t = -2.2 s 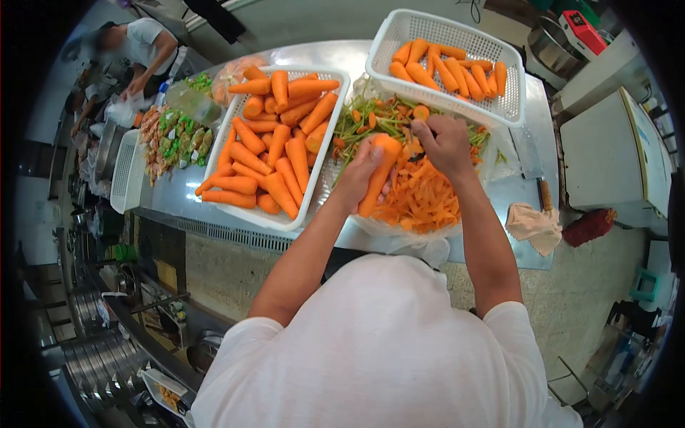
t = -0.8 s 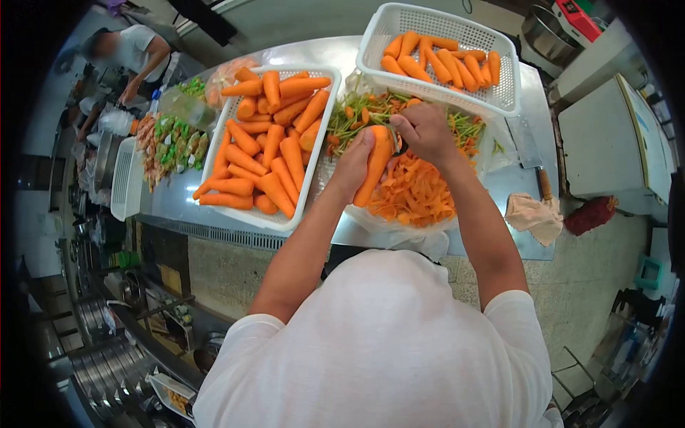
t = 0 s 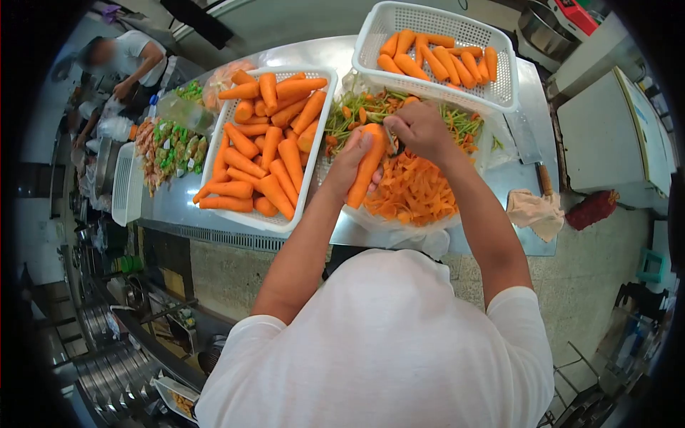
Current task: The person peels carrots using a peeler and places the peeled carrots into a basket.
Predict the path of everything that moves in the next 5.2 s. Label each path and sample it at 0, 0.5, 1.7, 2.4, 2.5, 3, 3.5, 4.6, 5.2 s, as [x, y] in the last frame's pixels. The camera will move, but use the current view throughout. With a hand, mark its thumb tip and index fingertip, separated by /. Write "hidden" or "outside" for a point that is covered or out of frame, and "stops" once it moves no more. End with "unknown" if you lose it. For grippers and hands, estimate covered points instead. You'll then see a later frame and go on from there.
large carrot: [367, 164] [362, 161] [367, 136] [377, 150] [371, 148] [368, 140] [361, 134] stops
black vegetable peeler: [395, 143] [418, 130] [392, 157] [407, 156] [407, 157] [403, 156] [384, 166] [394, 161] [396, 159]
left hand: [364, 131]/[377, 133] [348, 122]/[381, 142] [357, 117]/[375, 121] [371, 122]/[391, 133] [367, 122]/[385, 132] [346, 103]/[374, 122] [360, 109]/[365, 113] [345, 96]/[362, 109] [334, 86]/[353, 103]
right hand: [387, 121]/[403, 124] [413, 107]/[429, 126] [381, 138]/[405, 140] [390, 136]/[414, 136] [396, 133]/[418, 136] [396, 139]/[413, 142] [377, 149]/[396, 154] [385, 137]/[406, 145] [388, 136]/[409, 143]

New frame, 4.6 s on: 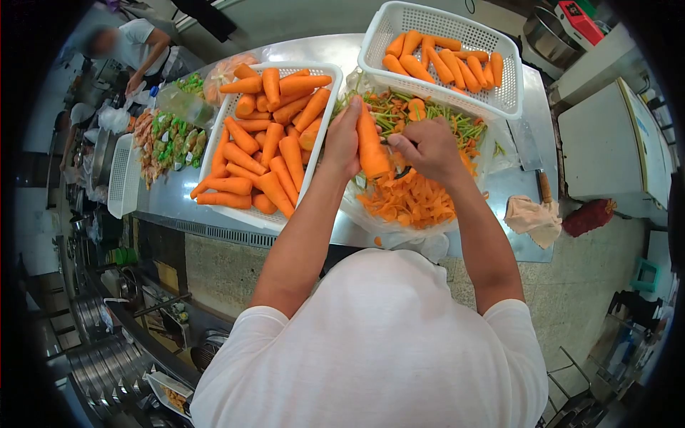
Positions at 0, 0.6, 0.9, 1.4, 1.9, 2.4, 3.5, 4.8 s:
large carrot: [369, 140] [365, 138] [360, 142] [367, 144] [363, 146] [371, 133] [382, 164] [373, 151]
black vegetable peeler: [398, 164] [401, 162] [419, 149] [390, 170] [396, 170] [402, 171] [392, 168] [385, 172]
left hand: [351, 96]/[368, 109] [341, 85]/[359, 103] [335, 94]/[357, 109] [346, 88]/[358, 106] [332, 91]/[348, 109] [349, 103]/[363, 106] [378, 136]/[394, 141] [365, 132]/[385, 140]
right hand: [391, 140]/[411, 149] [393, 139]/[414, 146] [408, 128]/[426, 142] [383, 149]/[403, 153] [388, 144]/[408, 151] [391, 154]/[401, 166] [378, 152]/[401, 141] [372, 156]/[399, 148]

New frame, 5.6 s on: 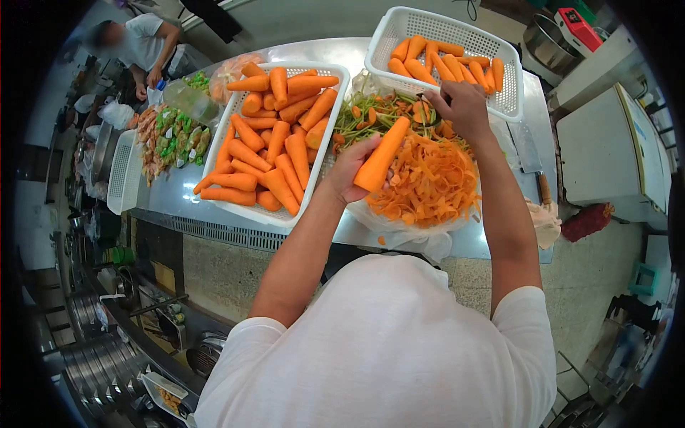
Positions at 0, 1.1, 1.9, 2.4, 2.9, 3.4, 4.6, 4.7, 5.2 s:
large carrot: [382, 155] [380, 155] [377, 163] [378, 155] [374, 156] [370, 156] [367, 146] [367, 146] [380, 154]
black vegetable peeler: [430, 108] [432, 114] [396, 165] [388, 175] [389, 181] [430, 132] [432, 134] [425, 142] [415, 130]
left hand: [376, 137]/[396, 145] [376, 135]/[395, 139] [381, 132]/[397, 136] [377, 127]/[398, 137] [372, 127]/[392, 135] [366, 129]/[390, 133] [362, 128]/[389, 137] [360, 125]/[385, 131] [377, 133]/[396, 141]
right hand: [424, 98]/[446, 104] [417, 104]/[443, 108] [379, 153]/[402, 140] [375, 162]/[403, 148] [373, 165]/[401, 153] [421, 110]/[445, 120] [422, 114]/[448, 122] [417, 121]/[443, 128] [404, 113]/[429, 113]

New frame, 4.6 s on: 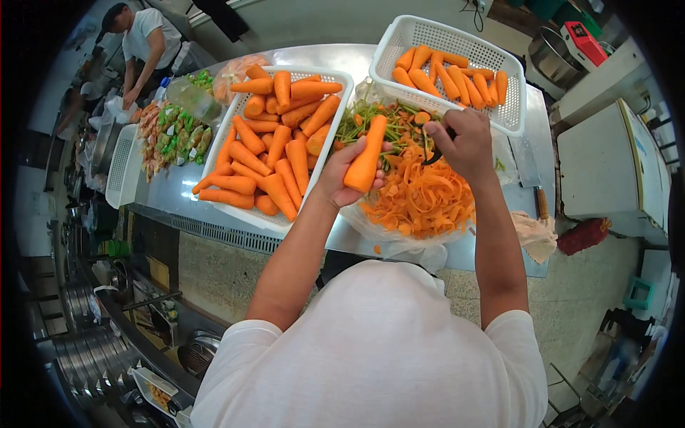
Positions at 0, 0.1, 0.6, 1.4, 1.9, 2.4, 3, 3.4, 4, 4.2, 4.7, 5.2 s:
large carrot: [367, 155] [367, 156] [380, 164] [448, 78] stops
black vegetable peeler: [432, 148] [426, 155] [416, 142] [482, 168] [468, 202] [409, 140] [459, 172] [475, 195] [478, 202] [483, 203] [457, 186] [428, 179]
thick carrot: [279, 196] [279, 196] [279, 196] [279, 196] [279, 196] [279, 196] [279, 196] [279, 196] [279, 196] [279, 203] [286, 168] [405, 197]
pile of carrot peels: [420, 195] [420, 195] [420, 195] [420, 195] [420, 195] [406, 184] [411, 177] [421, 173] [410, 179] stops
left hand: [363, 138]/[390, 148] [361, 135]/[386, 142] [378, 143]/[397, 152] [421, 91]/[423, 91] [313, 156]/[304, 138] [371, 261]/[372, 252] [381, 222]/[383, 217] [432, 187]/[429, 160] [360, 147]/[355, 139] [282, 171]/[266, 171] [293, 164]/[276, 142] [399, 169]/[407, 171]
right hand: [424, 128]/[449, 137] [418, 134]/[443, 142] [405, 125]/[431, 126] [484, 174]/[479, 173] [458, 207]/[467, 209] [404, 150]/[418, 142] [456, 177]/[460, 167] [479, 201]/[485, 199] [474, 209]/[480, 207] [474, 213]/[480, 204] [458, 194]/[456, 182] [426, 151]/[438, 162]

